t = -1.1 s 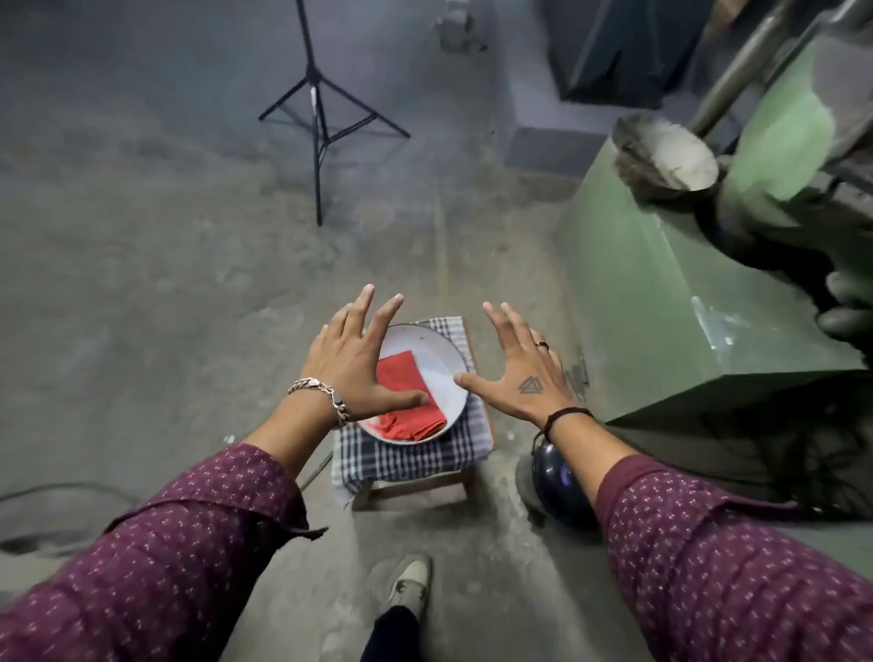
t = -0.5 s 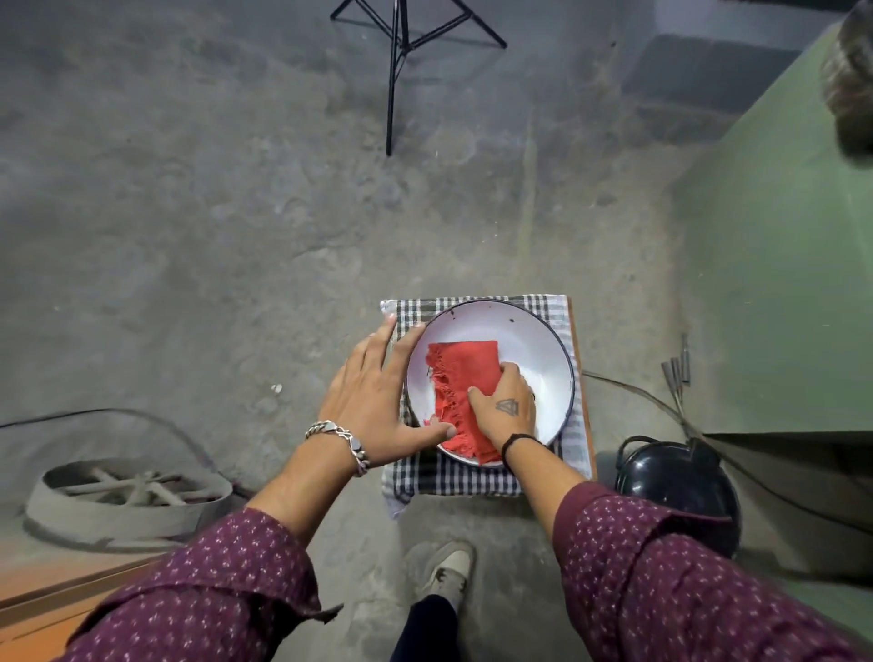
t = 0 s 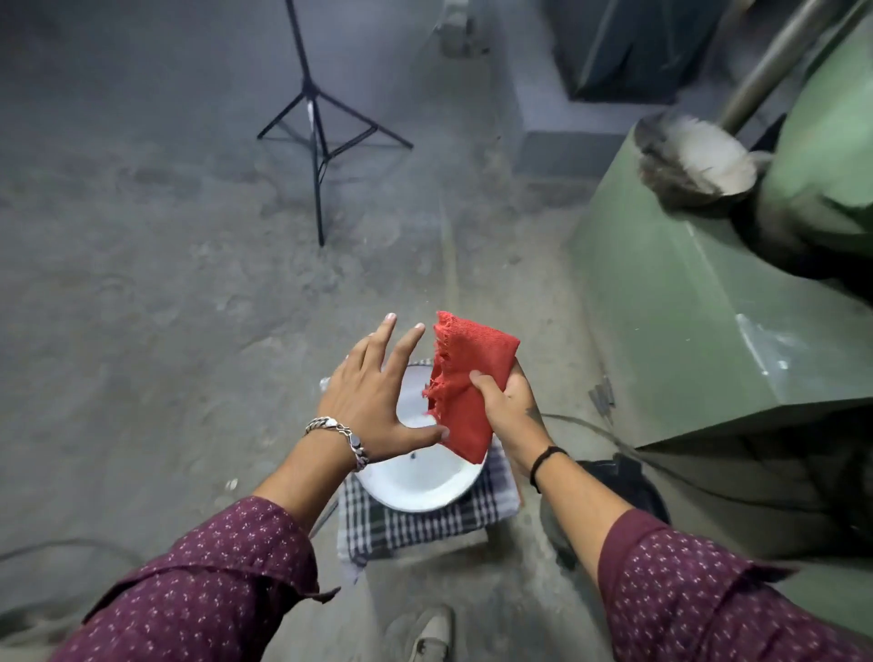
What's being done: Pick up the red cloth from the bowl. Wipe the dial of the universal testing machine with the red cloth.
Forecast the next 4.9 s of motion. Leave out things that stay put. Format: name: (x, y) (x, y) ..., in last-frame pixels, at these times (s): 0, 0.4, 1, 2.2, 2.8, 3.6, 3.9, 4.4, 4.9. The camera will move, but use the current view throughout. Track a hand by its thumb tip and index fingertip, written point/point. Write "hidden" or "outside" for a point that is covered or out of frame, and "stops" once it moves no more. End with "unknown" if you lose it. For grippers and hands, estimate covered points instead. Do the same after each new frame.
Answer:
red cloth: (468, 382) outside hidden hidden hidden hidden hidden hidden hidden
left hand: (464, 429)/(433, 311) outside unknown
right hand: (484, 367)/(488, 351) outside unknown

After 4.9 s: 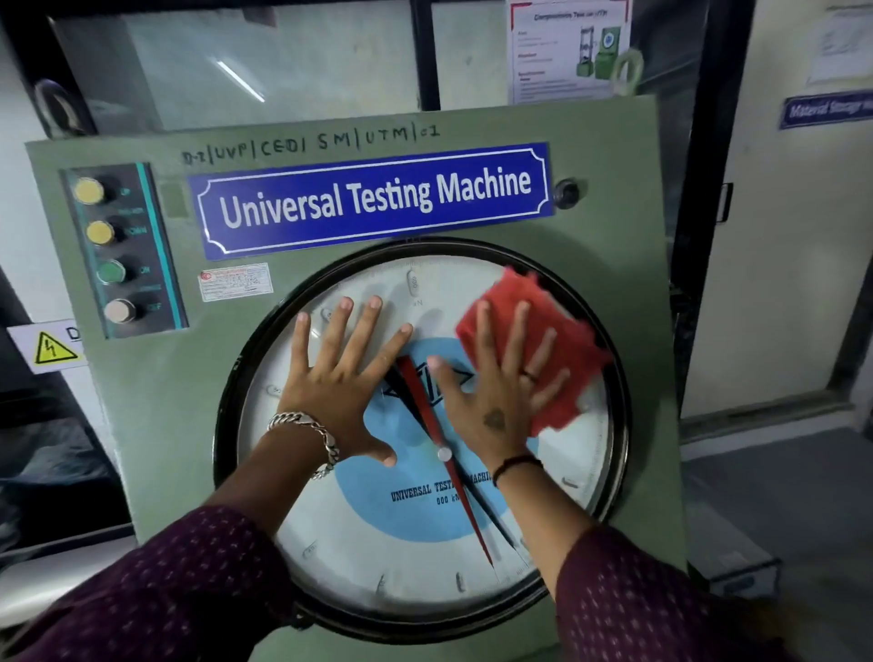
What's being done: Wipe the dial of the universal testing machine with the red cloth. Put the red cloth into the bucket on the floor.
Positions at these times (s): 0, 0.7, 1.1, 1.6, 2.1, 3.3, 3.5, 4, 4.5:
red cloth: (532, 348) (530, 376) (509, 355) (491, 335) (485, 337) (205, 544) outside hidden hidden
left hand: (388, 474)/(395, 326) (393, 483)/(376, 333) (393, 480)/(376, 333) (392, 478)/(377, 333) (393, 479)/(377, 332) outside outside unknown
right hand: (433, 359)/(483, 309) (455, 400)/(477, 343) (439, 392)/(454, 335) (412, 380)/(439, 317) (417, 401)/(432, 333) (215, 565)/(123, 535) outside unknown

